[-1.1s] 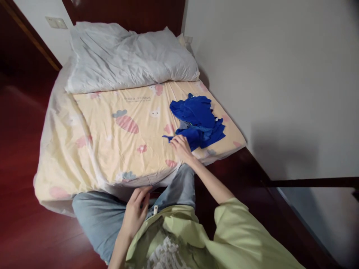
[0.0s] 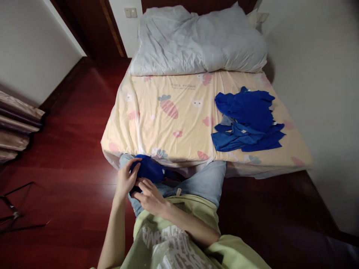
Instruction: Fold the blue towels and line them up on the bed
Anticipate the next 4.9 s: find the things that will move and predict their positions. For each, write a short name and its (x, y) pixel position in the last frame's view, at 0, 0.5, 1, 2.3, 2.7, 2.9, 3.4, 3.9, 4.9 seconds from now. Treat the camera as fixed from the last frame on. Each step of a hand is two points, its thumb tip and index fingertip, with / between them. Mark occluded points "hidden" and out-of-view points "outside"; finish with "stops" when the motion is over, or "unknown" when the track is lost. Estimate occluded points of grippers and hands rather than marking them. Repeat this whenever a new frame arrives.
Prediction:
blue towel: (148, 170) (148, 167) (137, 147) (153, 171) (142, 158) (137, 150) (123, 155) (144, 157) (154, 142)
left hand: (140, 163)/(141, 159) (136, 167)/(138, 170) (110, 126)/(91, 126) (150, 166)/(155, 156) (130, 141)/(132, 142) (111, 132)/(114, 130) (80, 126)/(81, 126) (82, 131)/(83, 133) (91, 123)/(94, 124)
right hand: (134, 194)/(131, 197) (153, 172)/(150, 161) (173, 154)/(171, 152) (154, 169)/(147, 165) (163, 164)/(164, 159) (172, 165)/(172, 162) (190, 172)/(191, 170) (200, 163)/(205, 163) (215, 127)/(215, 127)

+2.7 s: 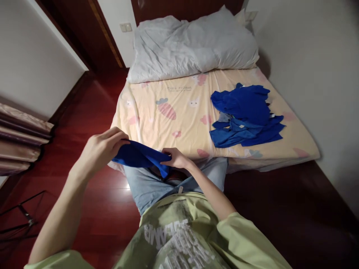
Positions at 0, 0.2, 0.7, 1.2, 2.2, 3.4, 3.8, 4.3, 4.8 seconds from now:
blue towel: (140, 157) (137, 150) (125, 156) (145, 157) (155, 144) (166, 134) (162, 133) (162, 133) (160, 129)
left hand: (127, 141)/(130, 142) (110, 134)/(113, 133) (84, 131)/(85, 132) (86, 137)/(87, 138) (94, 129)/(98, 131) (129, 116)/(127, 112) (155, 122)/(154, 117) (135, 118)/(127, 116) (155, 125)/(153, 118)
right hand: (161, 163)/(162, 158) (171, 164)/(171, 161) (190, 170)/(191, 168) (198, 160)/(204, 159) (210, 124)/(211, 124) unknown

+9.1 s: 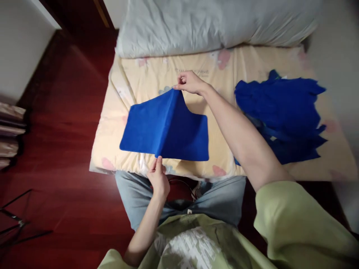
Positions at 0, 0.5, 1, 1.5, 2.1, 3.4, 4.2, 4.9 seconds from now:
blue towel: (167, 127) (149, 77) (130, 61) (168, 94) (191, 123) (177, 139) (178, 143) (180, 144)
left hand: (162, 156)/(160, 165) outside unknown
right hand: (167, 89)/(175, 85) outside unknown

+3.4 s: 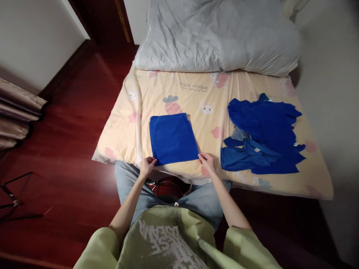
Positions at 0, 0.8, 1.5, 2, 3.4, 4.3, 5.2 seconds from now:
blue towel: (173, 139) (174, 142) (175, 143) (175, 144) (173, 136) (173, 134) (173, 131)
left hand: (157, 159)/(155, 161) (156, 167)/(155, 167) (155, 131)/(154, 126) (158, 129)/(158, 123) (156, 114)/(156, 113) (156, 107)/(155, 109) (164, 121)/(161, 113)
right hand: (198, 154)/(199, 154) (199, 158)/(201, 156) (189, 123)/(185, 118) (188, 118)/(187, 120) (188, 113)/(188, 115) (188, 109)/(189, 110) (181, 117)/(186, 111)

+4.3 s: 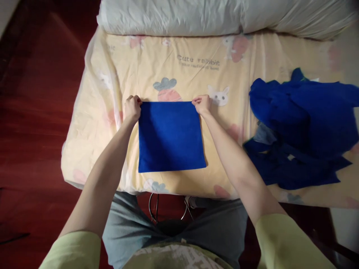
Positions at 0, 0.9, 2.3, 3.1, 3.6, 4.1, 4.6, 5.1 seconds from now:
left hand: (142, 100)/(141, 101) (157, 122)/(150, 110) (140, 181)/(151, 176) (138, 167)/(139, 163) (139, 161)/(139, 161) (141, 159)/(140, 160) (140, 159)/(138, 159) (140, 160)/(139, 156)
right hand: (190, 100)/(191, 101) (181, 114)/(187, 103) (206, 173)/(196, 172) (203, 163)/(199, 160) (200, 158)/(209, 164) (200, 158)/(211, 164) (199, 155)/(202, 157) (201, 157)/(201, 153)

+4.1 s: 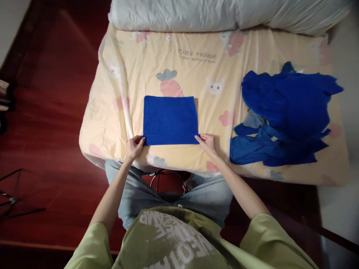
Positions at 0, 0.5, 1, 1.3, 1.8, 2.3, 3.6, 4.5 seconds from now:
blue towel: (170, 121) (170, 121) (170, 121) (170, 121) (171, 120) (170, 121) (172, 133) (172, 132)
left hand: (145, 137)/(144, 139) (145, 137)/(143, 138) (145, 138)/(144, 135) (148, 148)/(154, 138) (149, 143)/(153, 134) (146, 146)/(152, 140) (146, 146)/(145, 144) (146, 142)/(145, 143)
right hand: (195, 136)/(204, 142) (195, 135)/(197, 138) (196, 137)/(197, 135) (198, 147)/(190, 140) (196, 141)/(189, 135) (199, 143)/(189, 138) (199, 145)/(200, 147) (198, 141)/(199, 145)

